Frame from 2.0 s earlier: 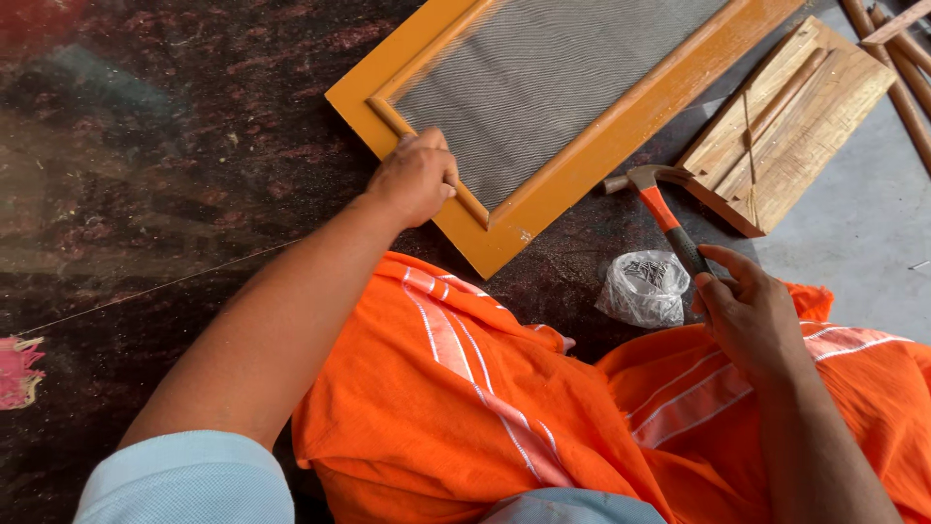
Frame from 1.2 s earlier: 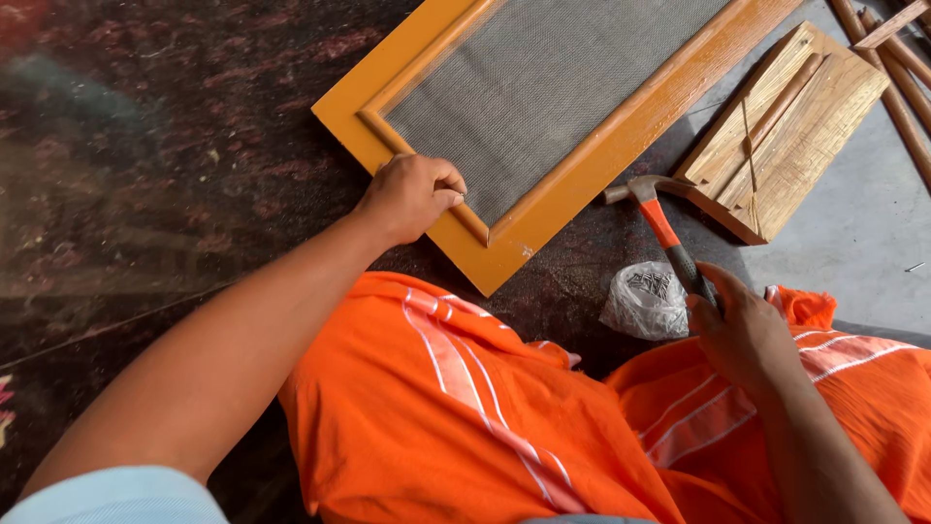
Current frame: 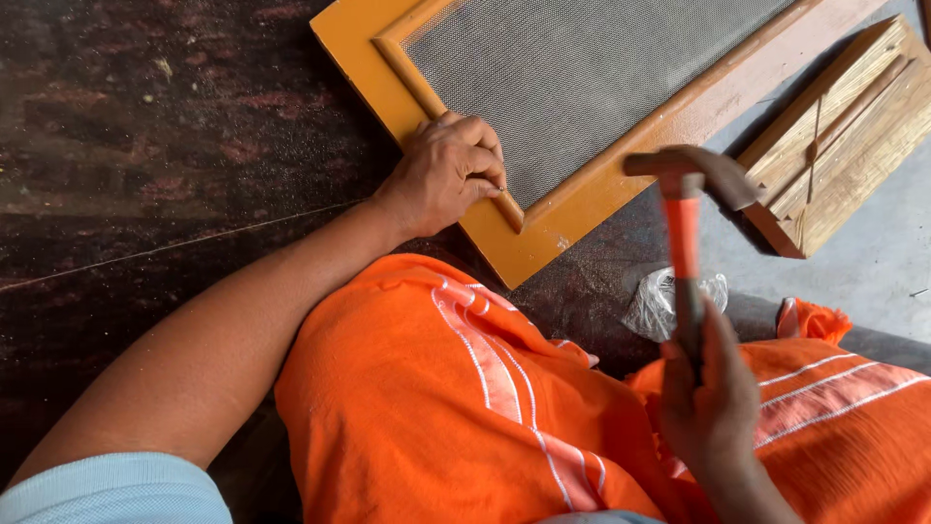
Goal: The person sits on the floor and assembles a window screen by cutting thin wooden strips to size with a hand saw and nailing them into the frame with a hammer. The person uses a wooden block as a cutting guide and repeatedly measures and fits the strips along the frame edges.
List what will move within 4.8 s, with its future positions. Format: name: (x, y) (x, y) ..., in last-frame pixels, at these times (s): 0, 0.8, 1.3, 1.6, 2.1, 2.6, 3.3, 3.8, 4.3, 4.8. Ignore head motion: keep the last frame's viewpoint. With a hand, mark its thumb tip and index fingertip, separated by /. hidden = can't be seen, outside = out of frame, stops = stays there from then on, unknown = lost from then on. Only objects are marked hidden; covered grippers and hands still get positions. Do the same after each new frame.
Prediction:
claw hammer with orange and black handle: (684, 255) (577, 260) (600, 251) (596, 252) (588, 260) (580, 270) (546, 281) (566, 276) (547, 269) (550, 253)
left hand: (500, 197)/(493, 192) (500, 199)/(494, 193) (487, 190)/(499, 173) (490, 187)/(502, 162) (487, 185)/(495, 167) (462, 175)/(468, 159) (464, 174)/(462, 168) (467, 153)/(461, 164) stops
right hand: (667, 348)/(702, 306) (593, 350)/(601, 298) (613, 340)/(628, 287) (611, 341)/(624, 287) (601, 350)/(613, 297) (599, 354)/(611, 304) (602, 362)/(578, 313) (603, 359)/(593, 308) (562, 337)/(573, 280) (572, 329)/(576, 310)

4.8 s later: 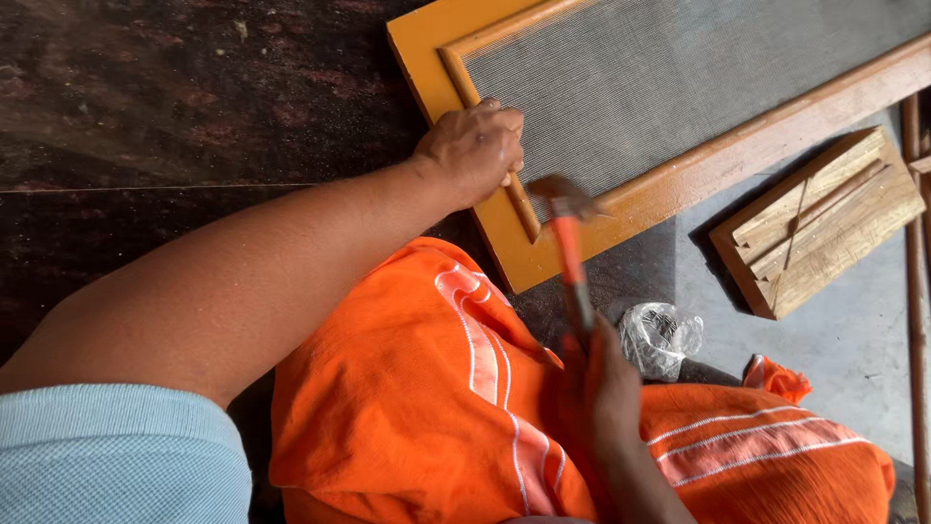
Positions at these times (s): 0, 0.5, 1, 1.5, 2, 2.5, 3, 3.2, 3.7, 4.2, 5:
claw hammer with orange and black handle: (572, 269) (617, 293) (767, 315) (773, 331) (769, 328) (685, 284) (569, 144) (556, 132) (581, 138) (570, 142) (548, 103)
small metal nail: hidden hidden hidden hidden hidden (459, 57) (464, 59) (453, 44) (449, 17) (469, 49) (474, 60)
left hand: (512, 162)/(504, 170) (513, 165)/(506, 156) (599, 258)/(596, 257) (652, 321)/(645, 318) (638, 242)/(638, 242) (465, 65)/(463, 61) (470, 62)/(469, 58) (458, 46)/(456, 44) (450, 21)/(453, 8) (474, 51)/(468, 49) (474, 61)/(469, 59)
right hand: (580, 343)/(586, 327) (580, 357)/(593, 335) (711, 392)/(708, 376) (726, 397)/(714, 377) (723, 391)/(711, 384) (664, 360)/(657, 339) (576, 239)/(601, 189) (565, 221)/(589, 166) (586, 224)/(606, 178) (577, 227)/(596, 181) (560, 198)/(584, 138)

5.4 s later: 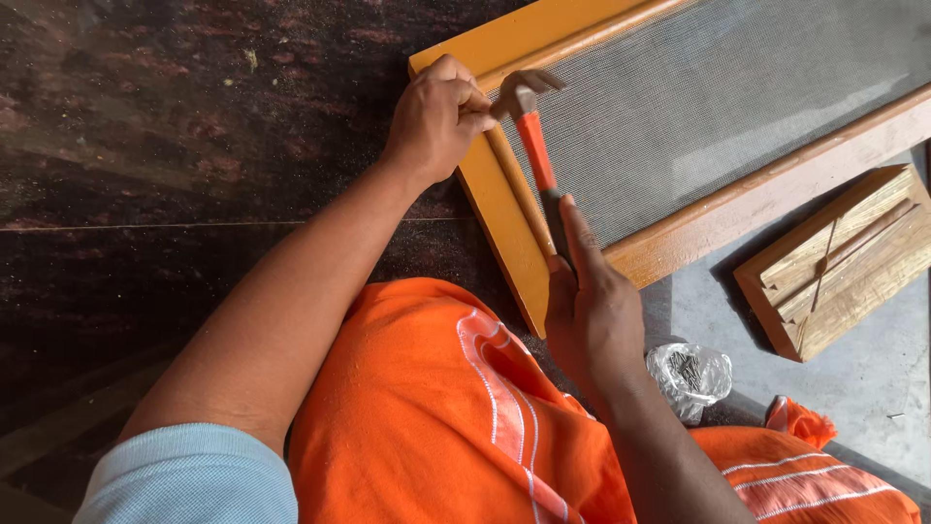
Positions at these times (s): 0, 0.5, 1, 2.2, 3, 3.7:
claw hammer with orange and black handle: (543, 175) (558, 163) (577, 204) (623, 141) (840, 374) outside
left hand: (492, 116)/(485, 114) (493, 116)/(485, 113) (458, 78)/(460, 61) (463, 76)/(459, 69) (470, 64)/(470, 57) (525, 104)/(474, 40)
right hand: (559, 265)/(575, 204) (560, 260)/(576, 196) (581, 284)/(600, 226) (573, 253)/(606, 198) (747, 425)/(796, 386) (727, 384)/(790, 378)

